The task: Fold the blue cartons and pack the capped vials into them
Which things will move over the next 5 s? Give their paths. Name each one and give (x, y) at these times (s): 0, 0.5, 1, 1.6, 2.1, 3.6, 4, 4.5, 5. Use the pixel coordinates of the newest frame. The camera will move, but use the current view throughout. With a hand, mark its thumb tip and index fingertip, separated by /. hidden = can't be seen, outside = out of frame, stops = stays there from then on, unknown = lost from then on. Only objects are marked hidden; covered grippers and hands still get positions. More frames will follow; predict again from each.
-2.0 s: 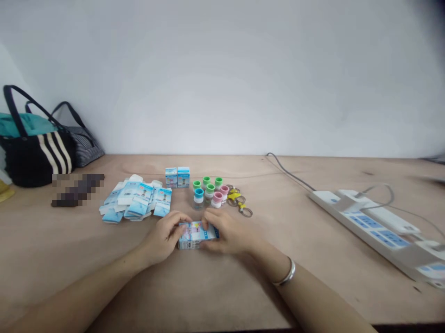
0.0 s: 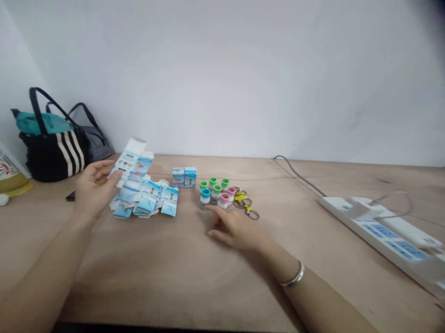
blue and white carton: (133, 162) (132, 189) hidden hidden hidden hidden hidden hidden hidden
blue and white carton: (178, 178) (178, 178) (177, 169) (191, 220) (197, 219) (196, 229) (197, 236) stops
pink-capped vial: hidden hidden hidden hidden hidden hidden (225, 223) (229, 205) (227, 198)
left hand: (123, 172)/(112, 161) (138, 183)/(134, 179) (178, 172)/(178, 161) (192, 226)/(195, 206) (198, 227)/(191, 199) (201, 240)/(202, 216) (202, 250)/(205, 224) (202, 252)/(206, 227) (194, 251)/(201, 217)
right hand: (213, 232)/(206, 209) (212, 234)/(205, 212) (208, 238)/(205, 229) (204, 218)/(202, 204) (199, 221)/(197, 203) (209, 231)/(212, 241) (233, 219)/(233, 222) (231, 207)/(230, 198) (225, 226)/(230, 219)

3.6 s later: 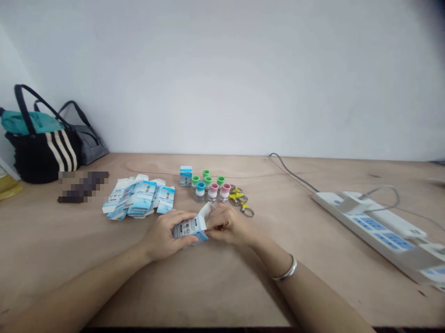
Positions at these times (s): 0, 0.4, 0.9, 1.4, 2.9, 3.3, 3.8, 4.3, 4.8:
blue and white carton: (191, 228) (192, 235) (193, 237) (192, 237) (197, 232) (198, 232) (199, 224) (201, 225) (195, 236)
pink-capped vial: hidden (220, 221) (224, 202) (221, 195) stops
left hand: (196, 238)/(197, 215) (197, 248)/(200, 222) (198, 250)/(201, 225) (190, 249)/(196, 215) (184, 220)/(188, 214) (185, 223)/(189, 215) (187, 233)/(195, 215) (188, 228)/(196, 221) (183, 225)/(189, 224)
right hand: (204, 229)/(208, 239) (228, 217)/(228, 220) (226, 204)/(225, 195) (221, 223)/(225, 216) (203, 244)/(208, 230) (204, 243)/(210, 231) (206, 233)/(202, 217) (211, 228)/(204, 227) (208, 231)/(208, 225)

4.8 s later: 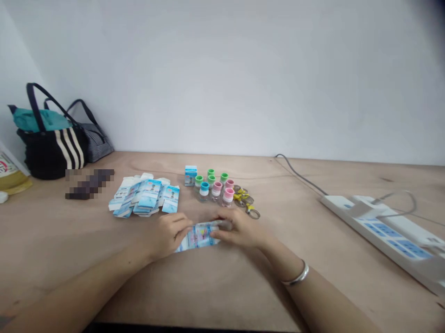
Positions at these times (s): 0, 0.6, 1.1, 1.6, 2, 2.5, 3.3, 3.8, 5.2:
blue and white carton: (200, 236) (129, 190) hidden hidden hidden hidden hidden hidden hidden
blue and white carton: (191, 176) (191, 176) (191, 175) (195, 212) (198, 228) (199, 226) (191, 235) (188, 234) (188, 241)
blue-capped vial: hidden hidden hidden hidden hidden hidden hidden (219, 209) (211, 199)
yellow keyring clasp: hidden hidden hidden hidden hidden hidden hidden (211, 234) (222, 234)
left hand: (188, 225)/(194, 224) (136, 188)/(126, 178) (190, 176)/(192, 165) (192, 213)/(190, 189) (195, 234)/(189, 204) (198, 240)/(194, 205) (196, 236)/(198, 221) (192, 236)/(193, 219) (179, 253)/(191, 224)
right hand: (213, 231)/(213, 226) (211, 234)/(206, 219) (210, 235)/(209, 229) (207, 231)/(210, 195) (200, 226)/(199, 215) (206, 220)/(202, 217) (201, 237)/(204, 242) (225, 205)/(229, 208) (231, 243)/(228, 246)

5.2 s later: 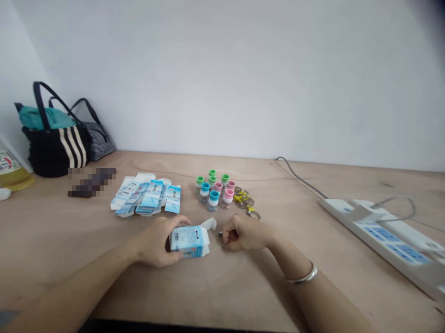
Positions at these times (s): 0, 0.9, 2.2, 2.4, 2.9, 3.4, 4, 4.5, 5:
blue and white carton: (190, 240) (201, 232) (201, 238) (201, 240) (158, 182) (160, 193) stops
left hand: (181, 252)/(192, 224) (195, 237)/(199, 215) (192, 229)/(199, 226) (191, 232)/(196, 230) (149, 185)/(150, 180) (187, 231)/(190, 225) (195, 244)/(201, 220) (195, 244)/(201, 220) (159, 210)/(174, 200)
right hand: (231, 244)/(229, 247) (204, 246)/(216, 234) (212, 228)/(216, 233) (211, 234)/(214, 231) (209, 227)/(206, 217) (212, 219)/(213, 216) (204, 231)/(201, 210) stops

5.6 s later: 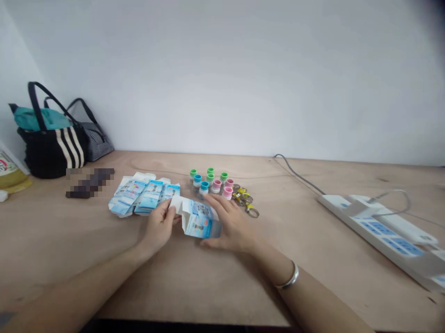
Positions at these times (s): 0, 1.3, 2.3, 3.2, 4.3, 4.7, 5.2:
blue and white carton: (197, 218) (204, 223) (245, 181) (262, 181) stops
blue and white carton: (171, 192) (171, 192) (171, 195) (193, 213) (200, 225) stops
left hand: (176, 204)/(179, 197) (188, 218)/(189, 211) (173, 218)/(188, 200) (174, 201)/(175, 191) (184, 218)/(186, 214) (186, 218)/(185, 217) (193, 235)/(193, 212)
right hand: (203, 241)/(204, 194) (205, 233)/(199, 212) (237, 187)/(247, 177) (200, 244)/(199, 199) (201, 239)/(194, 213) (201, 241)/(194, 214) (203, 236)/(202, 203)

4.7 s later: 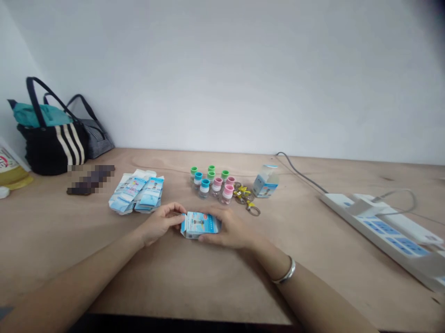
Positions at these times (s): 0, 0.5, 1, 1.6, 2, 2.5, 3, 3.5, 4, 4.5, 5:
blue and white carton: (200, 224) (202, 223) (245, 192) (271, 191) (276, 194) stops
blue and white carton: (150, 192) (150, 192) (149, 188) (155, 184) (195, 219) (201, 220) (201, 223) (202, 225) (203, 218) (250, 199) (278, 198)
left hand: (187, 216)/(185, 214) (193, 232)/(194, 210) (153, 209)/(173, 193) (149, 192)/(160, 182) (178, 203)/(182, 200) (181, 218)/(184, 205) (183, 223)/(189, 217) (188, 220)/(188, 210) (192, 232)/(190, 203) (169, 209)/(168, 192) (160, 198)/(163, 187)
right hand: (201, 239)/(194, 211) (203, 234)/(202, 201) (241, 191)/(248, 183) (260, 178)/(274, 172) (200, 243)/(201, 196) (205, 236)/(198, 206) (203, 234)/(197, 210) (203, 237)/(196, 211) (204, 228)/(206, 194) (247, 203)/(255, 194) (264, 191)/(288, 183)

